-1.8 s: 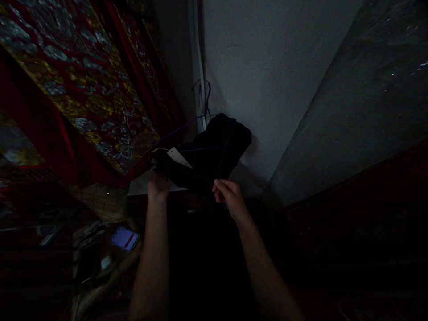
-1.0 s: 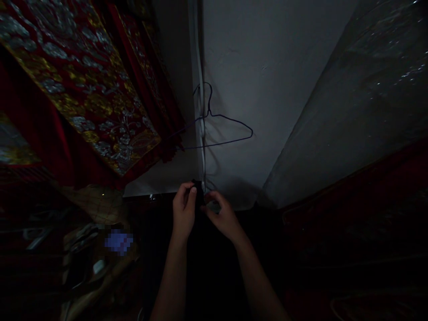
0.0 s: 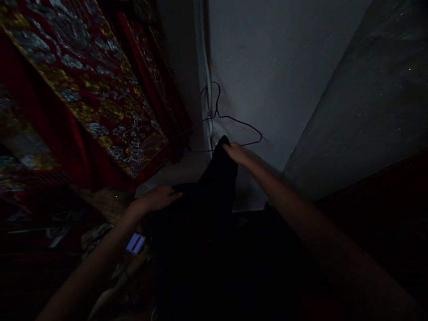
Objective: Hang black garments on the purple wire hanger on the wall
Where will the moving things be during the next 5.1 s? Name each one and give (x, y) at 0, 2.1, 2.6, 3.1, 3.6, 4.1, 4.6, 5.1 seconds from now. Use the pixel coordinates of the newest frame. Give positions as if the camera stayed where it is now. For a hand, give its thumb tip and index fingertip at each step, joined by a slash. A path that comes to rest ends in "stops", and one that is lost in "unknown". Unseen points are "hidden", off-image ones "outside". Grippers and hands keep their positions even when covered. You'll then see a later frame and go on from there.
black short-sleeved garment: (201, 227) (240, 207) (194, 218) (210, 201) (214, 209) (219, 207) stops
purple wire hanger: (217, 128) (236, 107) (184, 140) (212, 118) (213, 126) stops
left hand: (184, 194)/(175, 201) (211, 133)/(208, 120) (190, 144)/(188, 154) (214, 105)/(211, 119) (197, 168)/(197, 161) (218, 210)/(219, 212) (227, 191)/(228, 188) (210, 140)/(212, 140)
right hand: (220, 142)/(226, 152) (291, 145)/(277, 139) (230, 223)/(225, 221) (212, 165)/(217, 183) (222, 199)/(224, 213) (216, 206)/(218, 216) (222, 132)/(221, 143) (218, 152)/(219, 159)

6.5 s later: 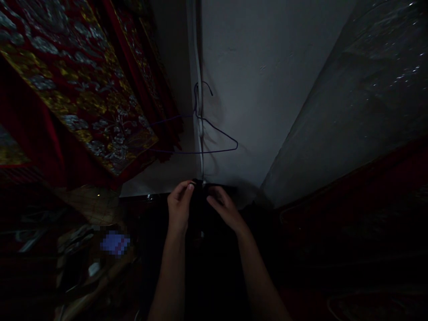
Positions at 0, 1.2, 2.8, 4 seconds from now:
black short-sleeved garment: (206, 250) (205, 232) (208, 208) (191, 208)
purple wire hanger: (199, 130) (199, 130) (196, 122) (214, 123)
left hand: (192, 185)/(193, 184) (165, 179)/(159, 185) (173, 131)/(173, 133) (158, 160)/(175, 161)
right hand: (208, 196)/(208, 191) (226, 158)/(226, 160) (257, 129)/(244, 139) (238, 155)/(247, 129)

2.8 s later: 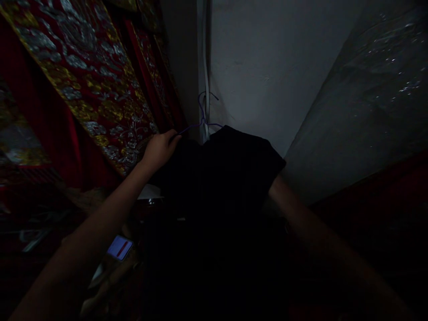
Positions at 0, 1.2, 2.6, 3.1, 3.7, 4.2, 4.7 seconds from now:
black short-sleeved garment: (214, 214) (197, 213) (205, 202) (203, 205) (212, 204) (207, 203) (209, 206)
purple wire hanger: (205, 130) (222, 131) (212, 127) stops
left hand: (182, 138)/(181, 139) (166, 165)/(182, 166) unknown
right hand: (263, 138)/(249, 146) (244, 162)/(253, 137) (215, 194)/(214, 206) (213, 202)/(213, 211) (207, 208)/(205, 219) (220, 152)/(222, 161) (215, 149)/(214, 159)

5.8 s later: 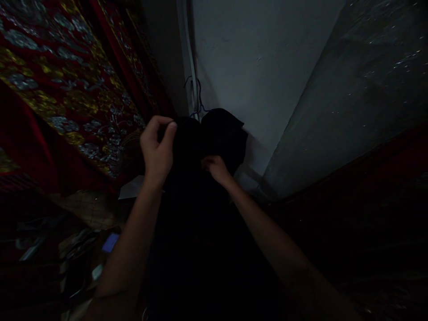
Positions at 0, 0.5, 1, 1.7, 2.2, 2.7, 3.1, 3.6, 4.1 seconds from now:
black short-sleeved garment: (197, 201) (202, 205) (208, 246) (214, 242) (201, 226) (201, 211) (210, 211) (220, 199) (206, 200)
purple wire hanger: (201, 112) (201, 112) (201, 112) (201, 112) (201, 112) (206, 122) (203, 120) (201, 115) (201, 120)
left hand: (173, 127)/(172, 129) (170, 181)/(173, 181) (185, 185)/(188, 188) (203, 213)/(205, 217) (169, 179)/(168, 186) (160, 137)/(165, 140) (168, 131)/(175, 128) (169, 130)/(172, 135) (164, 132)/(166, 135)
right hand: (203, 161)/(204, 168) (220, 184)/(218, 194) (212, 192)/(215, 198) (215, 168)/(208, 168) (224, 145)/(231, 152) (218, 148)/(226, 157) (251, 139)/(258, 122) unknown

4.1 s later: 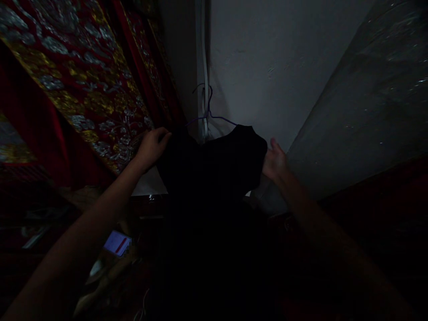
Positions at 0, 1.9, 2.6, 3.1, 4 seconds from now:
black short-sleeved garment: (209, 205) (185, 196) (207, 204) (202, 208) (208, 205)
purple wire hanger: (210, 125) (185, 110) (208, 127) (202, 129) (202, 129)
left hand: (172, 134)/(173, 138) (183, 105)/(182, 114) (204, 129)/(205, 127) (189, 169)/(189, 158) (207, 213)/(207, 214)

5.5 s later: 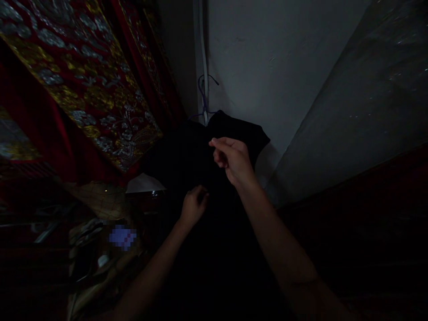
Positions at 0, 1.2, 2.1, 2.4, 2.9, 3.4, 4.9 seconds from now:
black short-sleeved garment: (209, 196) (196, 204) (214, 248) (211, 252) (217, 256) (200, 228) (216, 206)
left hand: (207, 193)/(208, 192) (153, 174)/(158, 175) (208, 194)/(215, 191) (208, 203)/(210, 187) (208, 218)/(205, 208) (180, 202)/(177, 207) (177, 126)/(180, 120)
right hand: (211, 138)/(210, 147) (213, 192)/(216, 198) (210, 201)/(208, 203) (209, 205)/(209, 209) (218, 211)/(203, 206) (219, 142)/(218, 149) unknown

